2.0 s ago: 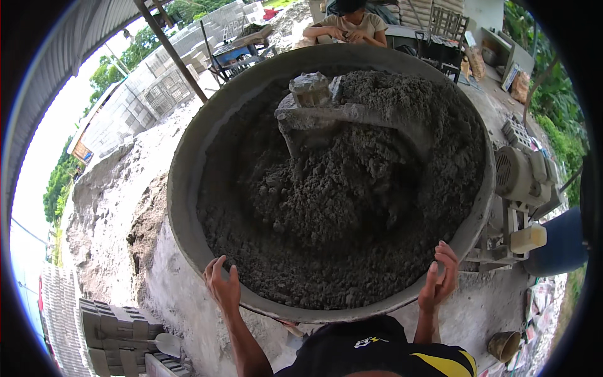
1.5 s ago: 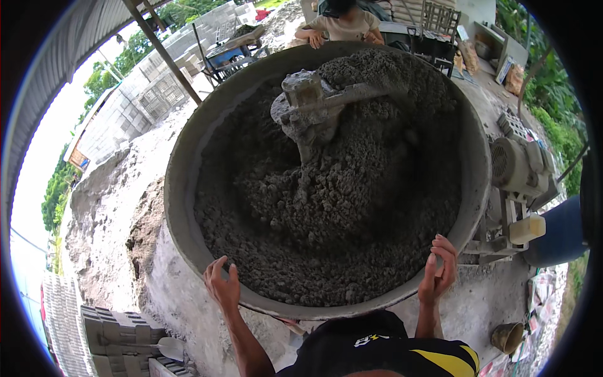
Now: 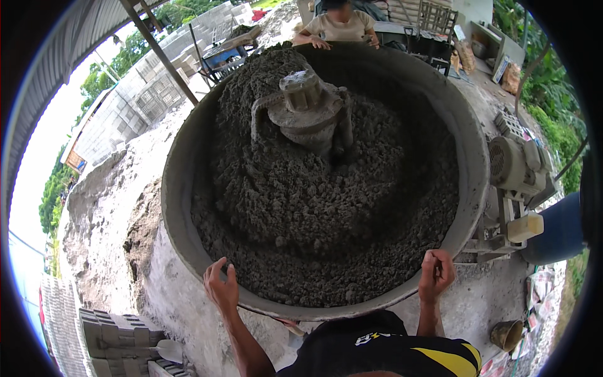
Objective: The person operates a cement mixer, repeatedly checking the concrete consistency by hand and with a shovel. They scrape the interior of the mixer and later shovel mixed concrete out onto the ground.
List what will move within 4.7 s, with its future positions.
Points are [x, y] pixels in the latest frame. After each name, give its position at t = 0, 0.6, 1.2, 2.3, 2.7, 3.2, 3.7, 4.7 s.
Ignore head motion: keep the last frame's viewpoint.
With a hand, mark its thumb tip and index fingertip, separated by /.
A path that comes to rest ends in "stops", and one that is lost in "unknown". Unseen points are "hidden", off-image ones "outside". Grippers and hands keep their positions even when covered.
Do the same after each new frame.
left hand: [230, 267]/[224, 260] [233, 264]/[226, 256] [224, 263]/[208, 254] [165, 260]/[154, 252] [166, 261]/[161, 253] [170, 262]/[171, 256] [185, 271]/[178, 261] [182, 270]/[179, 262]
right hand: [429, 254]/[428, 255] [441, 246]/[430, 246] [434, 245]/[426, 245] [363, 272]/[366, 252] [365, 276]/[373, 249] [368, 278]/[368, 259] [362, 275]/[361, 276] [350, 274]/[356, 275]

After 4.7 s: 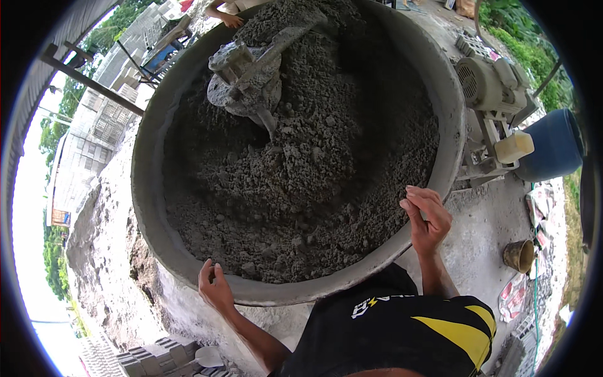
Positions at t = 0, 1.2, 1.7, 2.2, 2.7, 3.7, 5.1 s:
left hand: [216, 266]/[209, 260] [223, 260]/[215, 256] [222, 260]/[214, 256] [214, 262]/[204, 257] [206, 262]/[179, 262] [83, 216]/[88, 210] [183, 286]/[177, 279]
right hand: [403, 199]/[409, 197] [421, 188]/[416, 195] [420, 189]/[414, 195] [414, 191]/[410, 192] [407, 196]/[402, 196] [366, 248]/[363, 253] [370, 233]/[370, 234]

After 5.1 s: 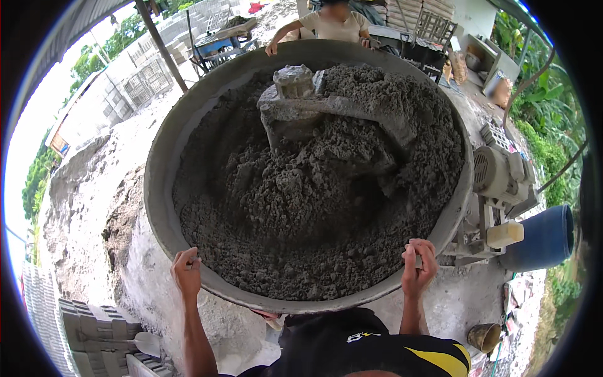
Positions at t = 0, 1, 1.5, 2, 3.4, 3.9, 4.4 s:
left hand: [196, 260]/[195, 251] [214, 257]/[211, 233] [220, 247]/[202, 224] [220, 246]/[214, 237] [185, 238]/[166, 226] [166, 236]/[143, 223] [162, 237]/[150, 223]
right hand: [408, 248]/[407, 249] [404, 238]/[409, 228] [402, 235]/[421, 213] [388, 249]/[398, 230] [398, 230]/[401, 227] [373, 232]/[379, 228] [385, 238]/[397, 220]

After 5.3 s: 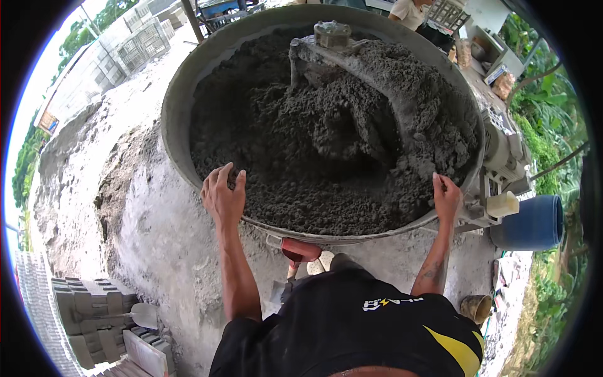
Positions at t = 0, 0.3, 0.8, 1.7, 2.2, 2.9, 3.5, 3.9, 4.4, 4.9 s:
shovel with wooden shaft and red D-handle: [292, 270] [292, 270] [292, 270] [292, 270] [292, 270] [292, 270] [292, 270] [302, 276] [291, 358] outside
left hand: [240, 171]/[229, 164] [255, 178]/[244, 170] [257, 171]/[247, 165] [239, 258]/[232, 257] [322, 325]/[327, 334] [305, 374]/[311, 376] outside [300, 336]/[288, 331] outside outside
right hand: [434, 175]/[437, 176] [435, 183]/[441, 173] [435, 186]/[441, 177] [390, 291]/[385, 290] [401, 299]/[401, 297] [341, 327]/[338, 332] [298, 258]/[310, 241] [301, 256]/[308, 250] outside [327, 376]/[327, 373]

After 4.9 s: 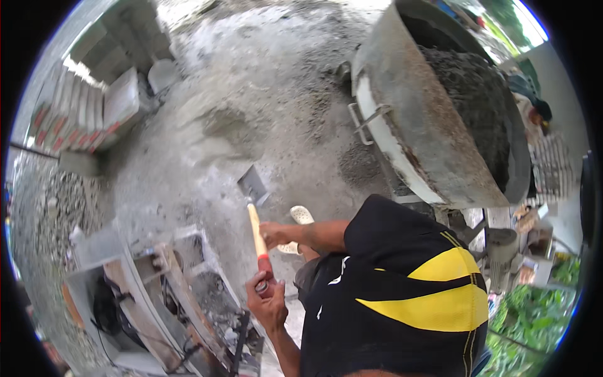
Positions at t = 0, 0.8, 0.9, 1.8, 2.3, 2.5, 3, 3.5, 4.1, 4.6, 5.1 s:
shovel with wooden shaft and red D-handle: [256, 231] [218, 208] [197, 168] [388, 118] [264, 105] [234, 163] [275, 275] [254, 187] [268, 184] [291, 35] [372, 5]
left hand: [282, 282]/[266, 275] [275, 333]/[268, 335] [272, 314]/[261, 314] [273, 248]/[273, 248] [224, 277]/[219, 269] [222, 298]/[217, 295] [285, 360]/[282, 366] [261, 252]/[258, 259] [280, 301]/[276, 307] [155, 193]/[147, 195] [158, 31]/[152, 38]
right hand: [254, 230]/[253, 232] [198, 183]/[203, 184] [177, 140]/[182, 141] [399, 88]/[403, 89] [248, 67]/[258, 71] [220, 139]/[228, 144] [268, 266]/[270, 268] [252, 178]/[253, 180] [256, 178]/[260, 178] [305, 7]/[306, 16] outside/[388, 1]

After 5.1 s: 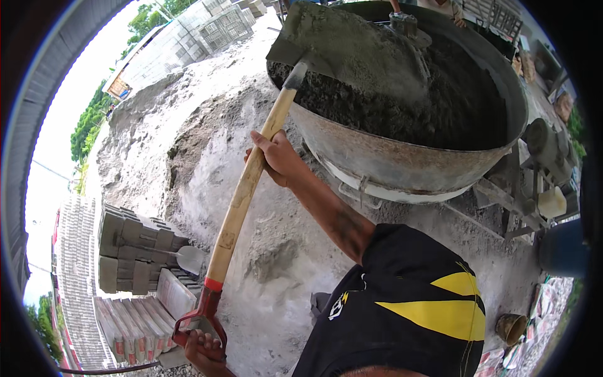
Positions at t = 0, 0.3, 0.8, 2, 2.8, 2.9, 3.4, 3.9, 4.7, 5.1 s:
shovel with wooden shaft and red D-handle: [255, 164] [213, 140] [249, 72] [252, 89] [206, 99] [211, 116] [217, 172] [236, 197] [203, 199] [191, 172]
left hand: [187, 329]/[187, 333] [134, 307]/[137, 309] [155, 142]/[153, 146] [135, 161]/[127, 153] [131, 210]/[126, 216] [145, 227]/[139, 230] [196, 286]/[190, 283] [226, 300]/[222, 299] [215, 211]/[215, 213] [187, 184]/[183, 184]
right hand: [254, 131]/[260, 136] [223, 102]/[224, 109] [273, 50]/[272, 54] [308, 57]/[306, 61] [255, 45]/[258, 52] [247, 67]/[249, 72] [218, 144]/[222, 146] [234, 175]/[241, 175] [247, 189]/[258, 183] [274, 158]/[278, 169]

